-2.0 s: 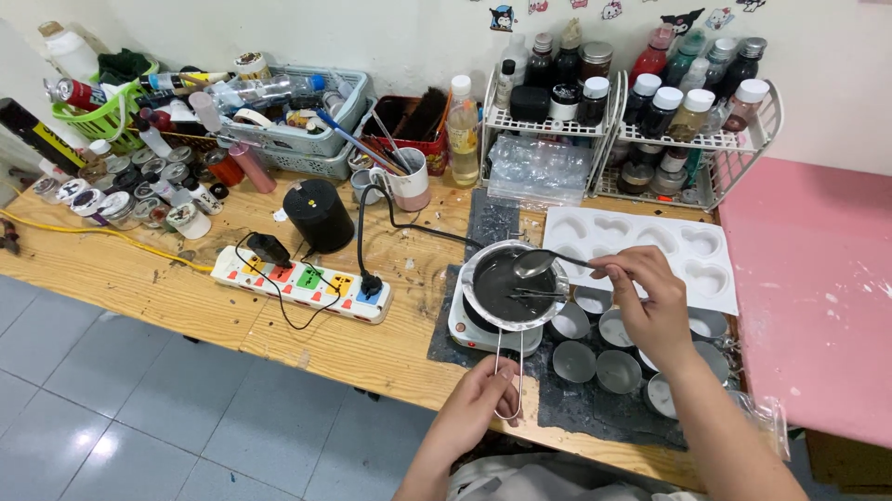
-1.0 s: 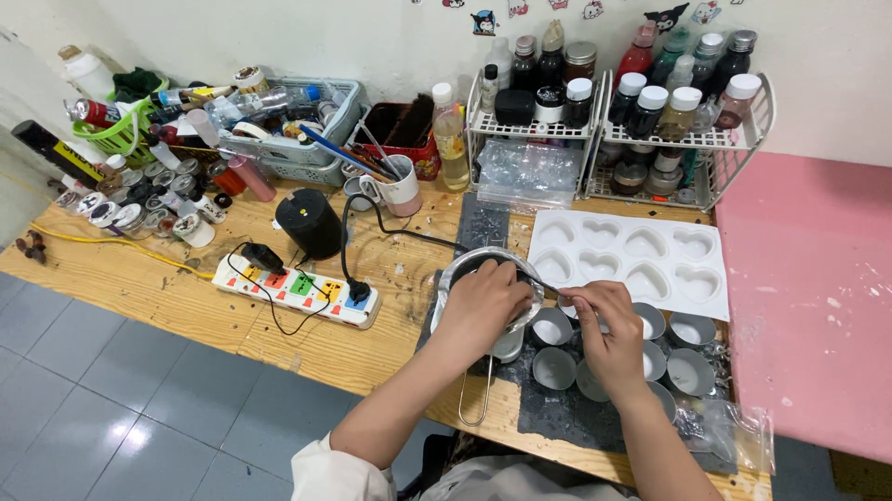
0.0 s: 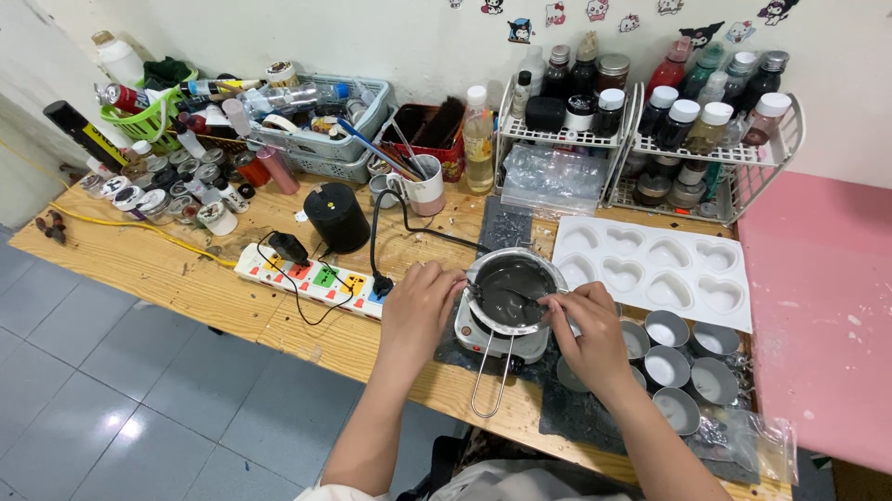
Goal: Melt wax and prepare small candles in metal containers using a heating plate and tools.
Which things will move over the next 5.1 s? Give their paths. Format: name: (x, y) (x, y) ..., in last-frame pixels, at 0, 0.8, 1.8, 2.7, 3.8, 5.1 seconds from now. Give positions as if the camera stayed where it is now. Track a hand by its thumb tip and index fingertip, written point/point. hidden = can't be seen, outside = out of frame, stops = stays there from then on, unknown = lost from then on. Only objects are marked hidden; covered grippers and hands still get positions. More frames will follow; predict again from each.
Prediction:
metal spoon: (530, 301) (540, 291) (531, 282) (539, 275) (537, 298) (537, 285)
metal tweezers: (477, 292) (472, 295) (483, 300) (487, 302) (493, 273) (490, 267)
left hand: (465, 287)/(459, 279) (461, 301)/(452, 299) (470, 311)/(464, 311) (474, 313)/(467, 311) (474, 253)/(468, 254) (473, 251)/(467, 253)
right hand: (549, 306)/(543, 299) (576, 285)/(570, 280) (573, 275)/(565, 271) (583, 279)/(573, 274) (578, 349)/(570, 329) (588, 331)/(574, 316)

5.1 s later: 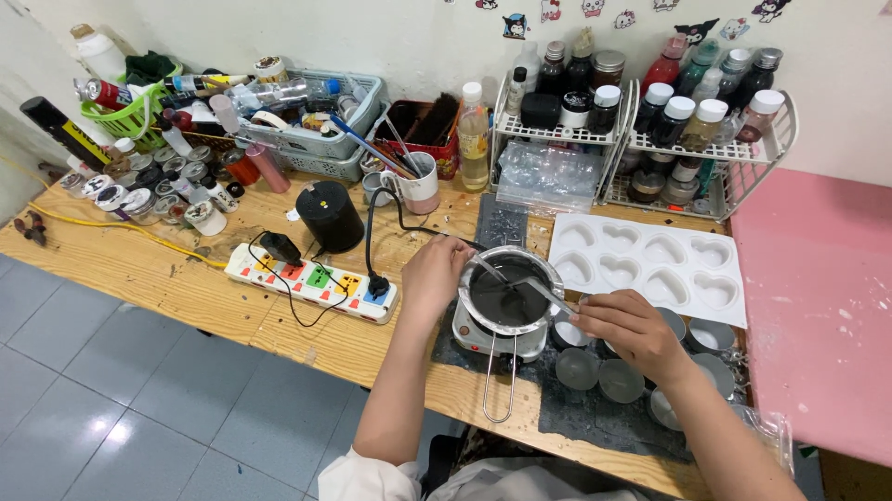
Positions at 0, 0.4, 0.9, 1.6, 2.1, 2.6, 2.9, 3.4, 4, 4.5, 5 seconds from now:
metal spoon: (537, 285) (540, 280) (566, 266) (532, 283) (534, 282) (539, 293) (531, 284) (533, 291) (535, 283) (552, 270) (546, 279)
metal tweezers: (488, 267) (490, 269) (502, 279) (498, 279) (497, 276) (498, 274) (499, 275) (499, 272) (501, 276) (505, 275) (498, 275)
left hand: (470, 251)/(464, 253) (473, 252)/(463, 254) (494, 253)/(485, 246) (499, 249)/(480, 257) (500, 249)/(482, 254) (500, 247)/(481, 251) stops
right hand: (588, 332)/(575, 317) (597, 324)/(585, 310) (625, 308)/(619, 302) (584, 339)/(572, 319) (590, 330)/(576, 315) (598, 333)/(586, 322) (586, 325)/(574, 312) (592, 328)/(578, 317) (592, 324)/(580, 312) (610, 311)/(602, 304) (611, 310)/(598, 303)

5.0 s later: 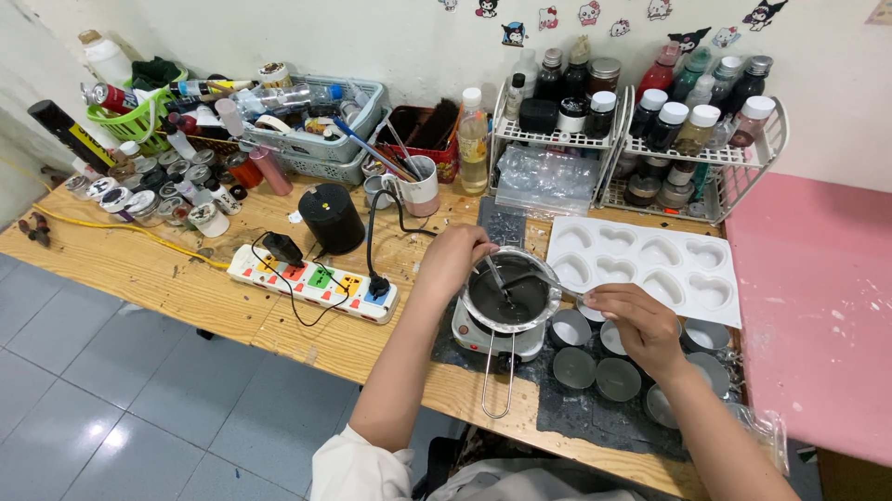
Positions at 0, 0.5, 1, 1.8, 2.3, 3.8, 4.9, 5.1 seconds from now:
metal spoon: (542, 277) (539, 268) (536, 270) (536, 282) (555, 269) (554, 287) (558, 265) (543, 277)
left hand: (496, 248)/(484, 247) (495, 250)/(486, 246) (495, 250)/(489, 245) (492, 250)/(486, 248) (502, 241)/(476, 249) (496, 240)/(477, 251) (489, 248)/(467, 256) (480, 255)/(462, 260)
right hand: (605, 308)/(593, 300) (600, 306)/(589, 297) (595, 310)/(581, 297) (591, 320)/(579, 308) (611, 305)/(605, 298) (591, 305)/(587, 298) (607, 261)/(599, 259) (574, 279)/(571, 276)

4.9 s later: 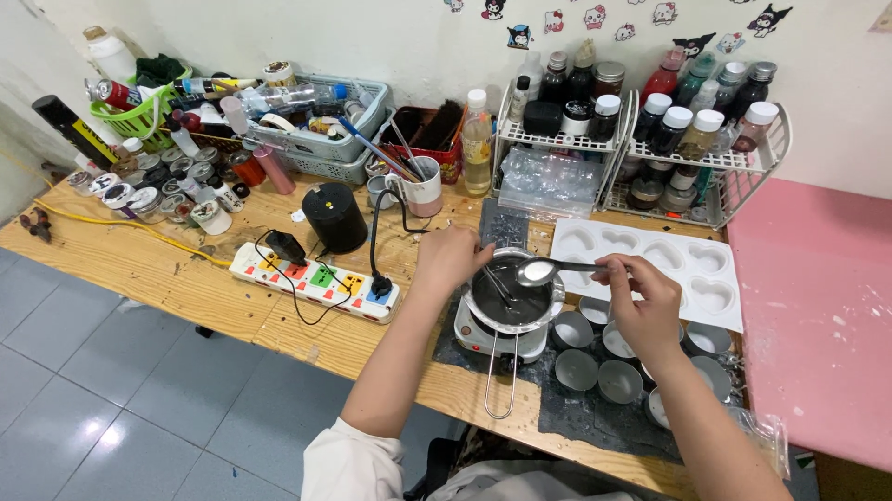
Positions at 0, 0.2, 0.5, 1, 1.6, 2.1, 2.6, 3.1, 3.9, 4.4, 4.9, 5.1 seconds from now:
metal spoon: (560, 266) (546, 278) (551, 278) (540, 275) (528, 265) (529, 265) (532, 270) (529, 263) (529, 261) (555, 270) stops
left hand: (492, 248)/(470, 255) (483, 255)/(465, 260) (466, 262)/(456, 256) (458, 343)/(471, 347) (508, 359)/(534, 372) (508, 361)/(532, 376) (512, 361)/(534, 375) (513, 362)/(535, 376) (513, 362)/(534, 376) (437, 303)/(439, 299) (466, 266)/(466, 255) (473, 264)/(473, 254)
right hand: (610, 262)/(601, 260) (577, 280)/(573, 276) (584, 267)/(579, 264) (567, 278)/(565, 272) (560, 275)/(556, 268) (578, 257)/(568, 257) (555, 278)/(548, 270) (564, 279)/(558, 269) (563, 276)/(555, 268) (592, 289)/(585, 280) stops

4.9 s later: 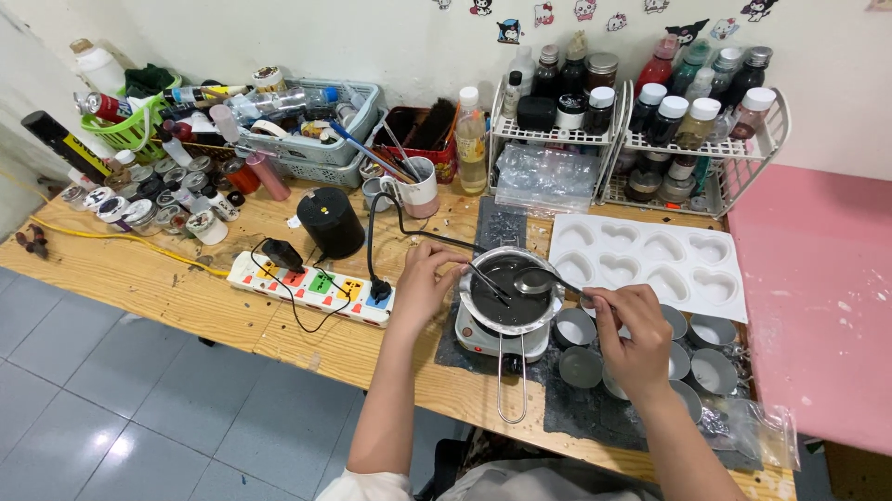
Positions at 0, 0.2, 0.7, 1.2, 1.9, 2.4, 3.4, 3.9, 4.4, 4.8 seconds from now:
metal spoon: (556, 280) (557, 279) (559, 279) (544, 300) (556, 305) stops
metal tweezers: (488, 281) (493, 281) (495, 278) (496, 273) (525, 270) (566, 340) (776, 355) (793, 362) (787, 369) (787, 369)
left hand: (466, 270)/(466, 260) (473, 269)/(472, 258) (475, 256)/(476, 247) (497, 244)/(492, 239) (537, 242)/(519, 238) (581, 365)/(571, 361) (480, 384)/(503, 404) (523, 396)/(544, 410) (518, 395)/(540, 411) (525, 396)/(549, 415)
right hand: (594, 297)/(588, 290) (597, 296)/(589, 288) (600, 302)/(592, 290) (577, 295)/(571, 287) (610, 298)/(612, 280) (580, 375)/(582, 341) (794, 392)/(801, 380) (792, 391)/(804, 378) (636, 330)/(643, 323) (657, 321)/(662, 318)

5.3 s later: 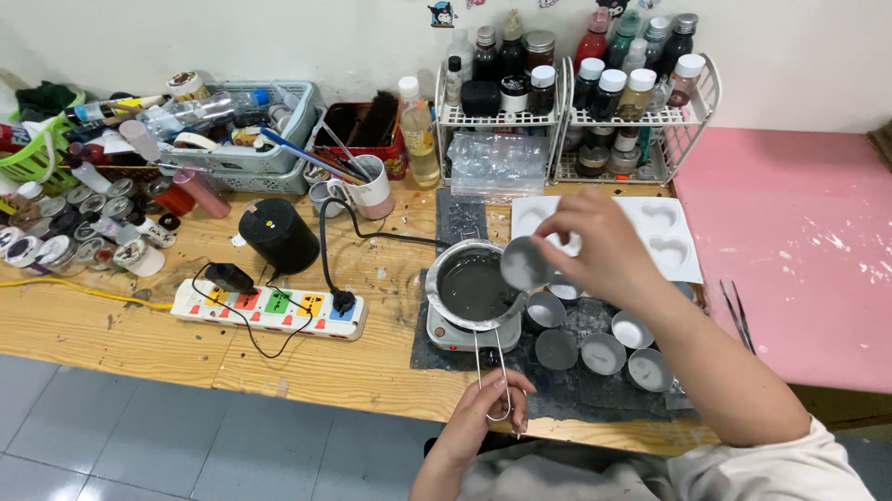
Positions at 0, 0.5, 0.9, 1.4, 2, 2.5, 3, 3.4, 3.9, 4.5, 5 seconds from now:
metal spoon: (513, 296) (512, 290) (512, 284) (504, 277) (504, 252) (500, 264) (500, 254) (500, 265) (489, 259) (481, 248) (478, 269)
small round metal candle tin: (527, 263) (469, 287) stops
left hand: (502, 377)/(526, 392) (502, 371)/(525, 385) (508, 371)/(528, 386) (495, 362)/(526, 385) (492, 359)/(527, 385) stops
right hand: (540, 245)/(546, 240) (496, 269)/(499, 259) (528, 276)/(532, 268) (522, 279)/(516, 269) (546, 253)/(537, 249) (529, 273)/(522, 262) (552, 245)/(541, 243) (530, 271)/(524, 259) (518, 231)/(507, 236) (530, 215)/(517, 219) (521, 255)/(512, 251)

